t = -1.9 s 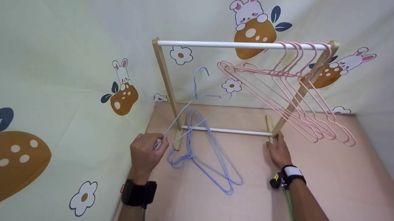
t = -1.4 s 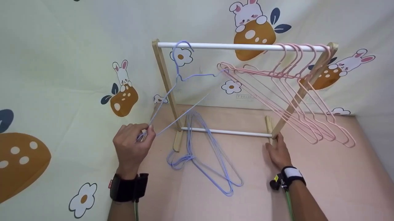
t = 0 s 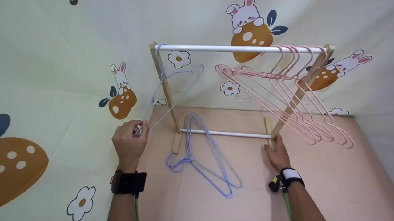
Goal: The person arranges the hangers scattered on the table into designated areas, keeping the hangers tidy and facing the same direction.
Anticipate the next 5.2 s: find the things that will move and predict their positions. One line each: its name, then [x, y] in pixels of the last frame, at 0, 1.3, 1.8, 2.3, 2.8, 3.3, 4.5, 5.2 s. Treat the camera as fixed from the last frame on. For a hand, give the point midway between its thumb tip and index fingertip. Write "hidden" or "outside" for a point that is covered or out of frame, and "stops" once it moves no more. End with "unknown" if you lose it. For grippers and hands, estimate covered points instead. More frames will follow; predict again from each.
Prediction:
blue wire hanger: [207, 154] [207, 154] [207, 154] [207, 154] [207, 154] [207, 154] [200, 160] [199, 156]
blue wire hanger: [203, 158] [203, 158] [203, 158] [203, 158] [203, 158] [203, 158] [196, 163] [195, 164]
left hand: [140, 123] [162, 125] [183, 138] [194, 150] [192, 153] [191, 157] [182, 150] [191, 146]

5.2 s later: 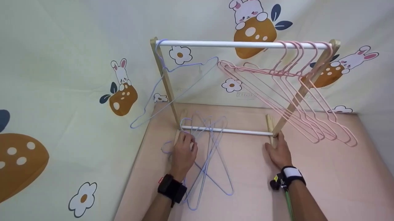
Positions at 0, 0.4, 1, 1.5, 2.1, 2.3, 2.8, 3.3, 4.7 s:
blue wire hanger: [200, 153] [201, 150] [202, 150] [196, 148] [180, 125] [174, 111] [170, 91] [170, 89] [173, 88]
left hand: [193, 143] [196, 139] [198, 141] [194, 138] [181, 116] [173, 102] [167, 77] [166, 75] [171, 67]

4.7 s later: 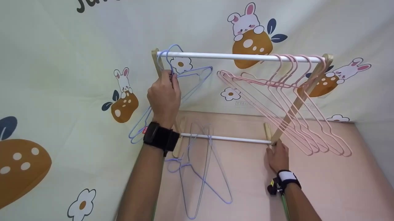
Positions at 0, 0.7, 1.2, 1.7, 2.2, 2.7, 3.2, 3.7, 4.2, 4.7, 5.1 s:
left hand: [172, 76] [172, 82] [169, 83] [172, 92] [182, 115] [181, 133] [181, 146] [179, 160] [176, 168] [175, 169] [179, 165]

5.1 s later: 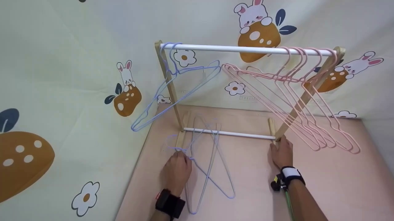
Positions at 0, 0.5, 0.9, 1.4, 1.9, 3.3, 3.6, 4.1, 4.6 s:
blue wire hanger: [198, 161] [196, 154] [190, 148] [188, 136] [186, 117] [181, 93] stops
left hand: [182, 160] [187, 150] [186, 143] [184, 132] [183, 113] [175, 78] [176, 78] [176, 82] [173, 84]

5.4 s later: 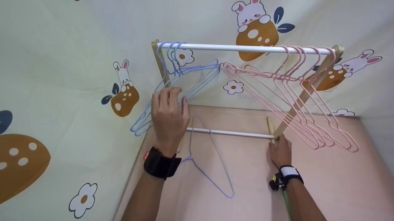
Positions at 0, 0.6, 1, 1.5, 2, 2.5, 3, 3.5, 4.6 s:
blue wire hanger: [206, 158] [206, 158] [206, 158] [206, 158] [206, 158] [206, 159] [205, 159] [202, 154] [191, 124]
left hand: [180, 95] [189, 123] [188, 143] [187, 155] [188, 160] [190, 164] [188, 161] [188, 148] [185, 121]

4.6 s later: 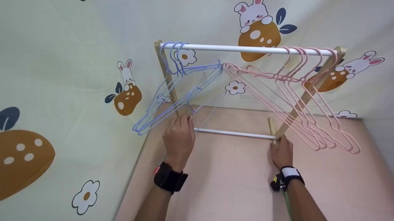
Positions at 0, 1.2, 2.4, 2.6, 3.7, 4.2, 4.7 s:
blue wire hanger: [193, 123] [185, 94] [187, 98] stops
left hand: [187, 120] [180, 77] [184, 84] [184, 84] [212, 137] [213, 154] [214, 156]
right hand: [273, 143] [274, 140] [274, 141] [275, 141] [276, 143] [264, 166] [257, 162]

